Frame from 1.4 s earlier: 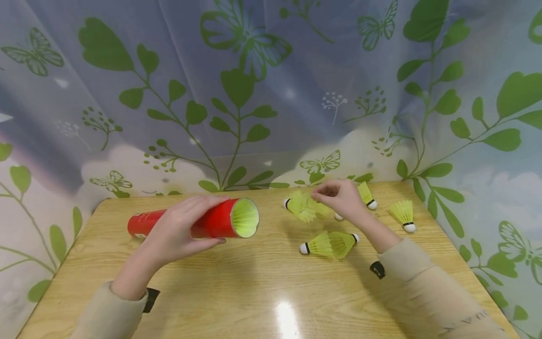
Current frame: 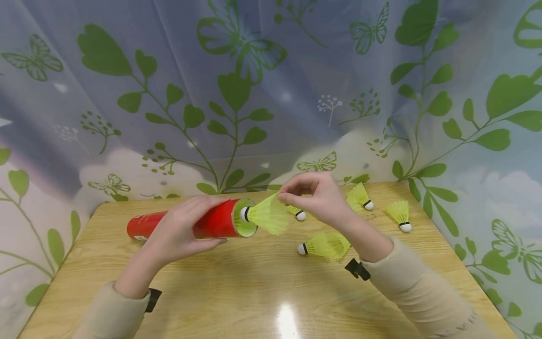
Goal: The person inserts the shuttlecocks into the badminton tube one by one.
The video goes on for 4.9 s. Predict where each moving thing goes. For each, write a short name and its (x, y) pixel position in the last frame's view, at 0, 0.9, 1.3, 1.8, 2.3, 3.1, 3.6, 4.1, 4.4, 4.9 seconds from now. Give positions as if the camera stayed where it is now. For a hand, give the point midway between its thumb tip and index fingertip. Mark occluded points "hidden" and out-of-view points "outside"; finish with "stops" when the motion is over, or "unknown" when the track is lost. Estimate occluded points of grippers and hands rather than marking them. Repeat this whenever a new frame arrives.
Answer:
yellow shuttlecock: (266, 215) (251, 222) (248, 220) stops
right hand: (280, 196) (259, 206) (255, 208) (250, 209) (249, 210) (283, 192) (294, 188) stops

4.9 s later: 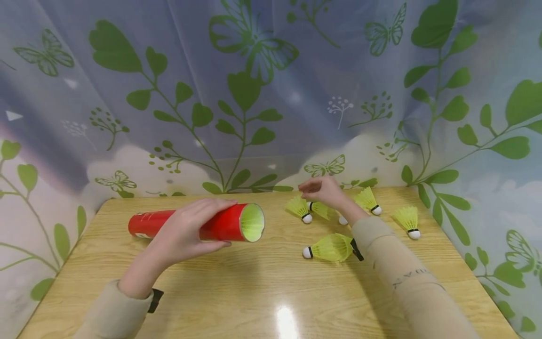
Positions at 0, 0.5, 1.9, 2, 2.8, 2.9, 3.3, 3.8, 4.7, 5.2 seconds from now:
yellow shuttlecock: (300, 209) (301, 211) (307, 188) (307, 185) (292, 185) (288, 189) (272, 204) (256, 213) (251, 217) (249, 219)
right hand: (299, 191) (301, 196) (315, 185) (316, 183) (309, 186) (307, 189) (292, 204) (271, 221) (257, 225) (255, 228)

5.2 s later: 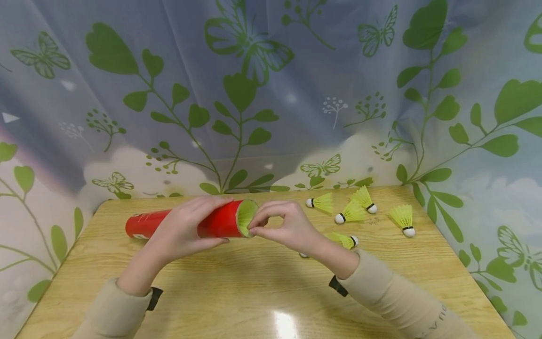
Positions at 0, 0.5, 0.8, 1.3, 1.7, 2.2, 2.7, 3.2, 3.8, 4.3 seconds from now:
right hand: (251, 227) (258, 225) (279, 212) (310, 206) (328, 208) (335, 202) (331, 199) (329, 201) (328, 200) (332, 193)

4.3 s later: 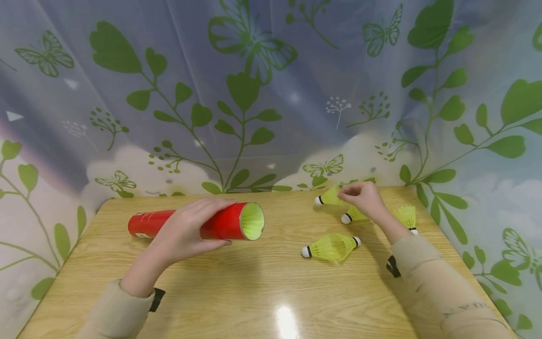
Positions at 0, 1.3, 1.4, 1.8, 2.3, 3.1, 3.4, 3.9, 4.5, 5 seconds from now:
yellow shuttlecock: (329, 197) (298, 194) (296, 195) (285, 200) (267, 216) (256, 221) (255, 220) stops
right hand: (335, 194) (311, 191) (309, 193) (303, 198) (283, 214) (264, 222) (266, 220) (261, 222) (253, 225) (254, 227)

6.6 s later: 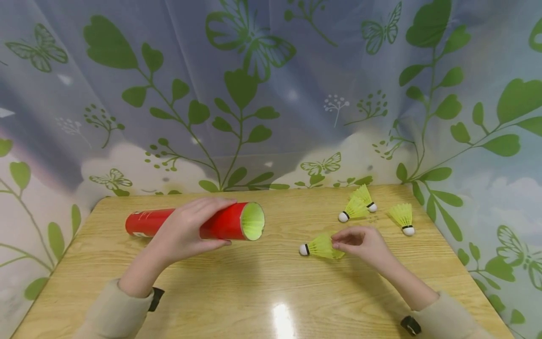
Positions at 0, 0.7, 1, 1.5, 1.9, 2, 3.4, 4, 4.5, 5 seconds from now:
yellow shuttlecock: (317, 247) (317, 247) (316, 246) (318, 245) (314, 236) (314, 232) (282, 219) (260, 224) (256, 225) (253, 224)
right hand: (330, 238) (328, 243) (327, 245) (327, 241) (326, 232) (326, 228) (296, 213) (268, 221) (262, 219) (255, 222)

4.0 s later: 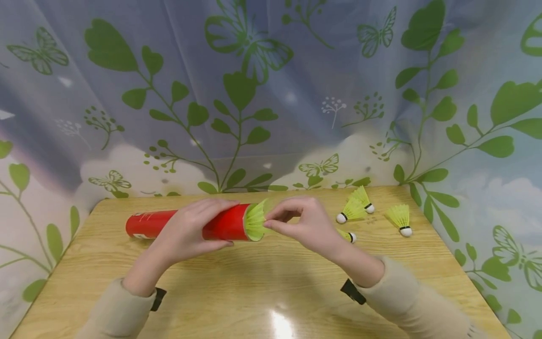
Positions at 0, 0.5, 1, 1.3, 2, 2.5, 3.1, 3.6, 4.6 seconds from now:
right hand: (266, 221) (260, 220) (253, 222) (248, 222) (253, 223) (298, 212) (327, 218) (332, 224) (326, 227)

